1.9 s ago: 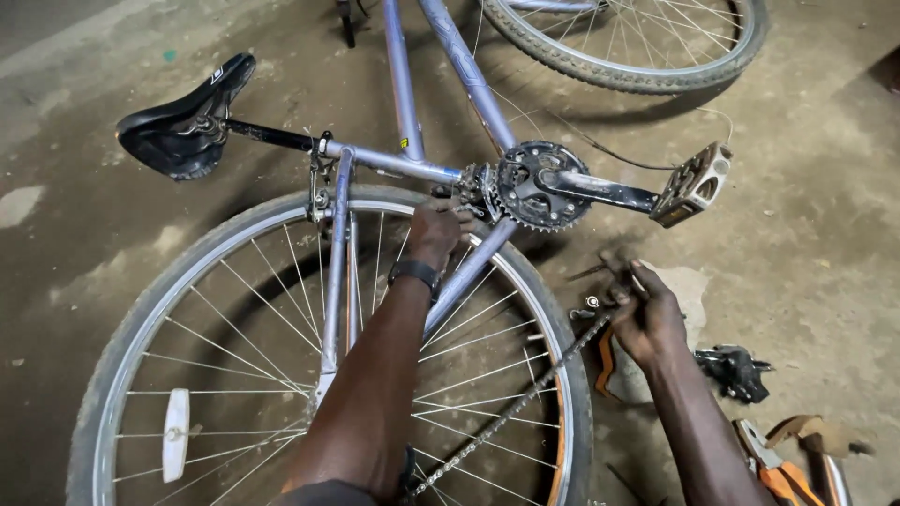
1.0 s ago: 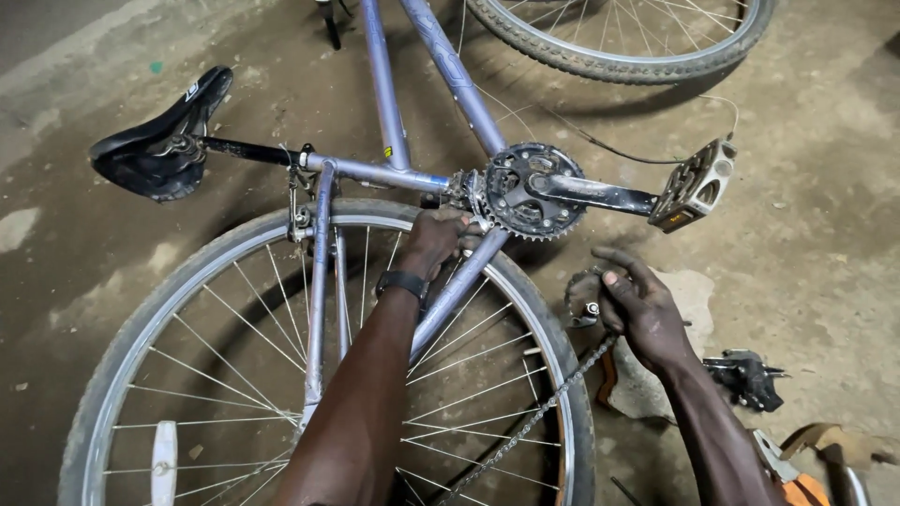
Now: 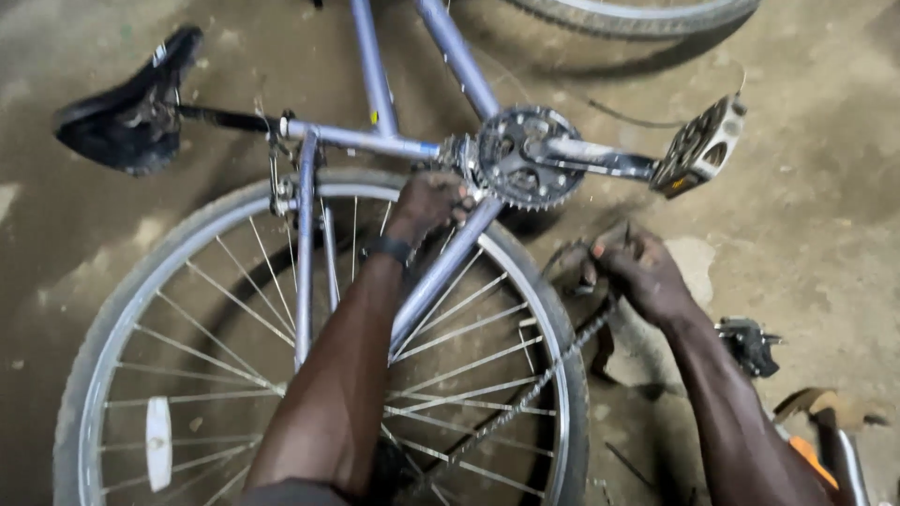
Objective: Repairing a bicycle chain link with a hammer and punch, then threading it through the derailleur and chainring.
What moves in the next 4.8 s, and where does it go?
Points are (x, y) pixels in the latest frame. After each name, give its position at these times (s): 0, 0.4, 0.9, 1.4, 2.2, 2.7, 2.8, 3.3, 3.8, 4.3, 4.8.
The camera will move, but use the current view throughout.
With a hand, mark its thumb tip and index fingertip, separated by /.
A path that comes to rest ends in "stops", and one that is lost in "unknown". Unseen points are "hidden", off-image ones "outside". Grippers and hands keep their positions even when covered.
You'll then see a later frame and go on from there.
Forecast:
silver bicycle chain: (537, 385) (493, 391) (519, 374) (517, 394) (384, 282) (364, 281) (348, 283) (347, 284) (345, 292) (341, 314) (340, 304)
left hand: (461, 194)/(462, 184) (463, 217)/(471, 204) (455, 199)/(464, 192) (440, 195)/(451, 188) (447, 177)/(456, 153) (273, 456)/(271, 442) (293, 503)/(294, 499) outside outside outside outside
right hand: (587, 249)/(597, 254) (611, 228)/(596, 184) (578, 195)/(588, 180) (510, 224)/(507, 191) (390, 268)/(398, 267) (389, 231)/(382, 246) (380, 227)/(374, 244) (364, 222)/(356, 238) (354, 282)/(367, 310) (351, 444)/(341, 442) (400, 477)/(382, 464)

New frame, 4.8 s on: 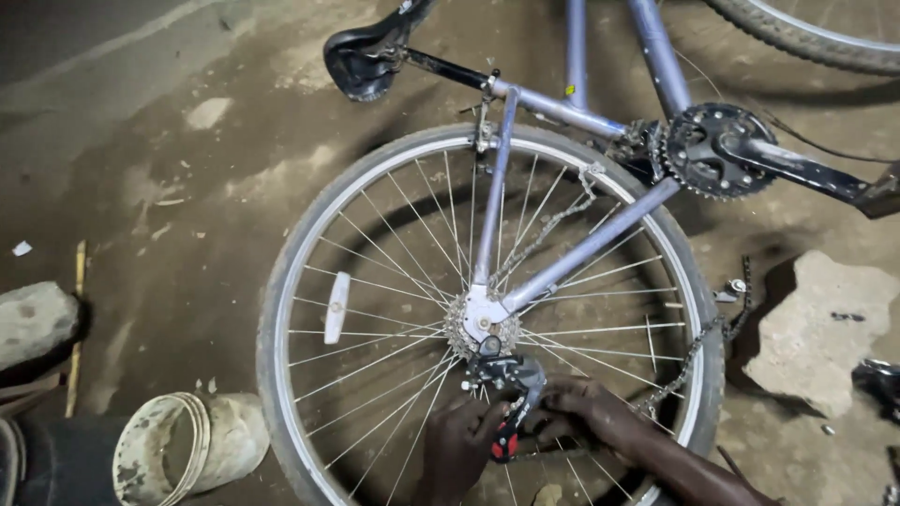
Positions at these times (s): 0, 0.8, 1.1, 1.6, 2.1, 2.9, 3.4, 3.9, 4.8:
silver bicycle chain: (543, 233) (542, 239) (539, 243) (545, 243) (544, 241) (541, 245) (538, 247) (542, 255) (564, 384)
left hand: (501, 410)/(486, 428) (500, 398)/(492, 397) (488, 387)/(487, 395) (488, 436)/(483, 410) (493, 427)/(483, 407) (483, 403)/(470, 369) (515, 440)/(491, 401) (520, 444)/(501, 411) (504, 439)/(485, 413)
right hand: (556, 400)/(534, 387) (524, 426)/(524, 440) (521, 429)/(516, 434) (524, 421)/(518, 428) (530, 418)/(520, 422) (535, 429)/(530, 421) (549, 413)/(539, 398) (563, 353)/(547, 359) (558, 406)/(553, 404)

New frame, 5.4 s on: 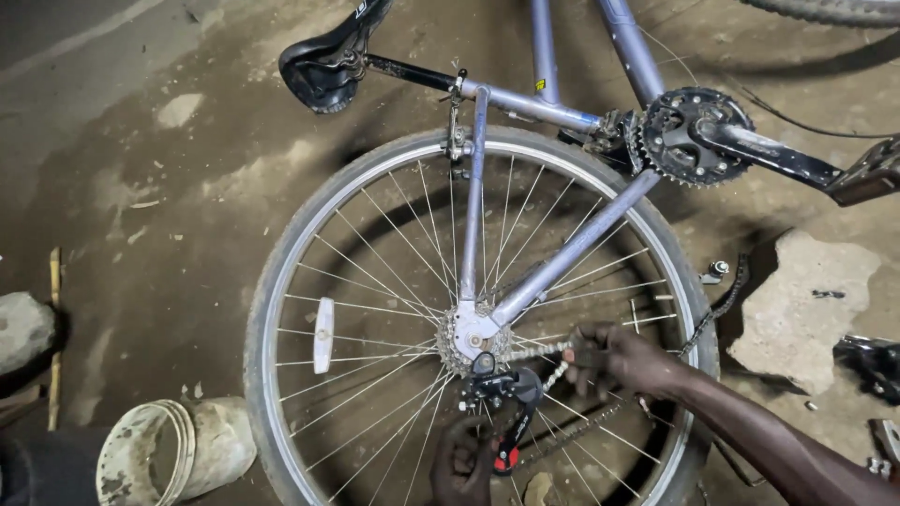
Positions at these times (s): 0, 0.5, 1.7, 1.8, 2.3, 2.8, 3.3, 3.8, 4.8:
silver bicycle chain: (555, 351) (537, 323) (525, 345) (522, 345) (520, 346) (443, 339) (434, 363) (437, 344) (434, 327)
left hand: (495, 444)/(482, 426) (503, 446)/(497, 432) (507, 440)/(499, 432) (475, 408)/(472, 411) (472, 354)/(458, 336) (434, 342)/(420, 325) (402, 345)/(391, 324) (418, 329)/(403, 305) (417, 315)/(401, 292)
right hand: (570, 358)/(569, 362) (545, 314)/(539, 321) (531, 361)/(527, 369) (527, 362)/(527, 371) (529, 363)/(525, 370) (538, 366)/(527, 359) (551, 369)/(534, 363) (556, 380)/(555, 378) (537, 367)/(533, 367)

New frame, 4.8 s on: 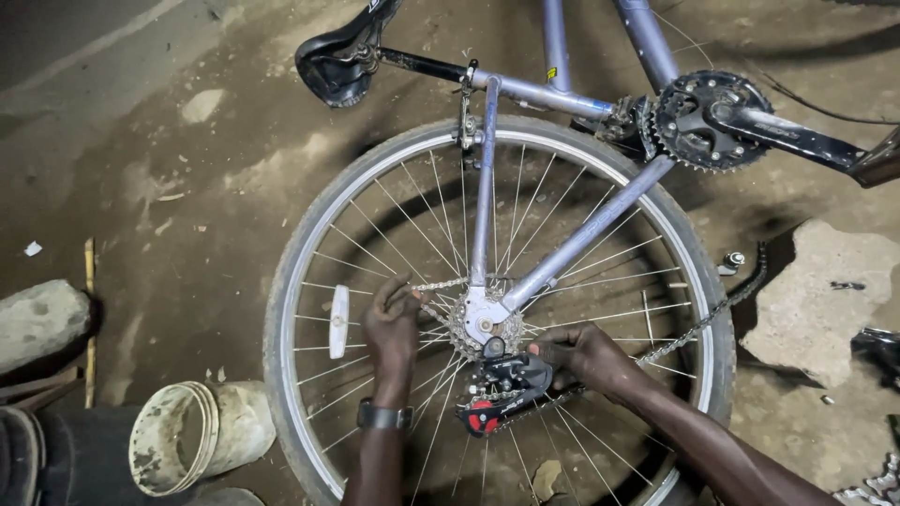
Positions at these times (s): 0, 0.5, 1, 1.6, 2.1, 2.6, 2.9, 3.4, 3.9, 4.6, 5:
silver bicycle chain: (436, 312) (426, 338) (456, 294) (514, 244) (521, 235) (550, 214) (572, 208) (619, 217) (616, 214) (629, 205) (608, 211)
left hand: (419, 300)/(404, 276) (394, 327)/(373, 306) (447, 260)/(434, 238) (479, 259)/(479, 231) (486, 255)/(480, 227) (489, 259)/(491, 235) (533, 209)/(540, 188) (650, 160)/(660, 171) (638, 133)/(638, 132) (646, 165)/(647, 153) (642, 167)/(644, 157)
right hand: (538, 353)/(533, 353) (532, 353)/(521, 352) (547, 337)/(541, 332) (543, 258)/(541, 244) (541, 254)/(542, 241) (592, 198)/(598, 185) (597, 176)/(595, 163) (658, 184)/(653, 158) (662, 229)/(651, 214) (692, 194)/(687, 184) (704, 191)/(699, 181)

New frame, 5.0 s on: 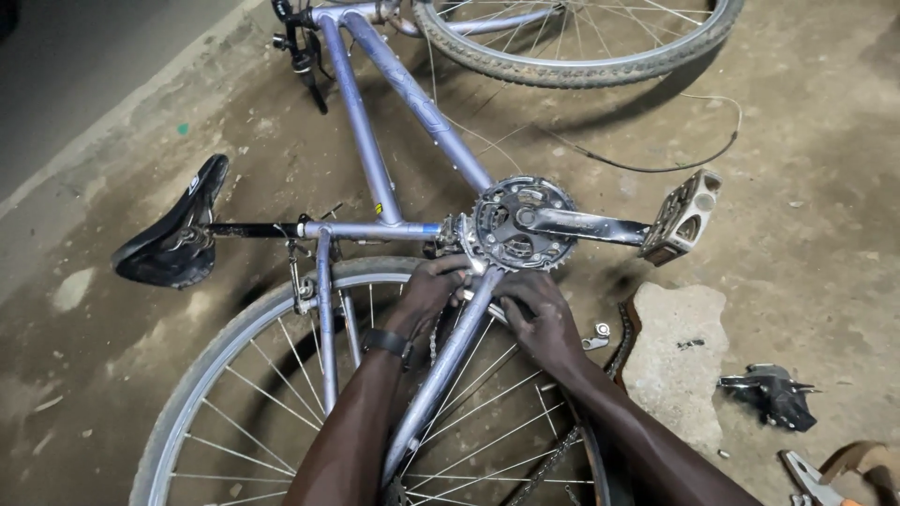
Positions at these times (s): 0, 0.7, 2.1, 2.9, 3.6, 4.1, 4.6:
silver bicycle chain: (435, 335) (430, 327) (437, 330) (426, 339) (441, 338) (444, 335) (468, 279)
left hand: (463, 273)/(466, 259) (443, 258)/(451, 251) (466, 252)/(467, 246) (448, 297)/(451, 296) (459, 304)/(457, 309) (452, 310)/(457, 319) (440, 301)/(449, 310)
right hand: (504, 301)/(496, 293) (505, 300)/(494, 293) (514, 286)/(507, 265) (519, 283)/(526, 275) (514, 304)/(526, 298) (513, 291)/(509, 290) (510, 289)/(502, 298)

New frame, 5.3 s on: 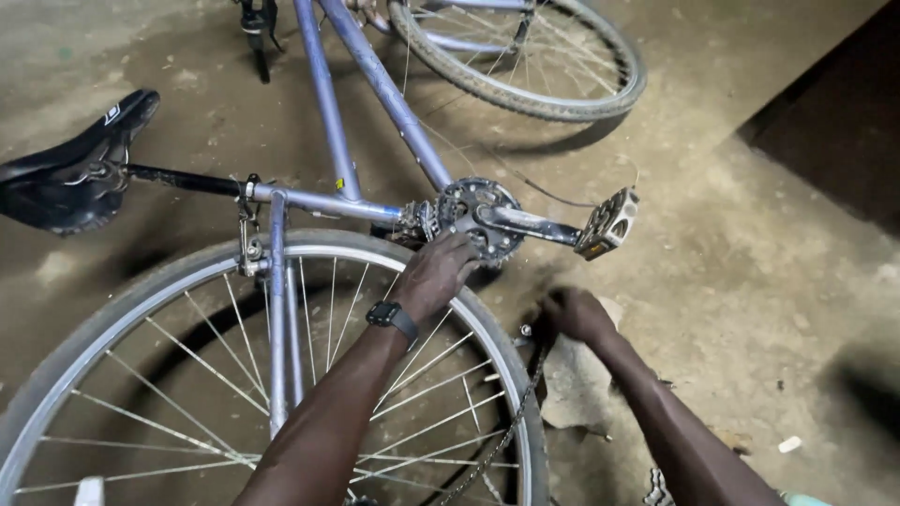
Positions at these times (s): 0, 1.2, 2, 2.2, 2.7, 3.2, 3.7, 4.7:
silver bicycle chain: (523, 402) (510, 378) (516, 406) (513, 397) (517, 381) (518, 376) (509, 359) (504, 346)
right hand: (538, 299)/(541, 308) (551, 290)/(561, 283) (507, 294)/(518, 280) (502, 285)/(504, 278) (507, 271)/(509, 275) (507, 263)/(505, 269) (508, 260)/(504, 265) (507, 267)/(504, 278)

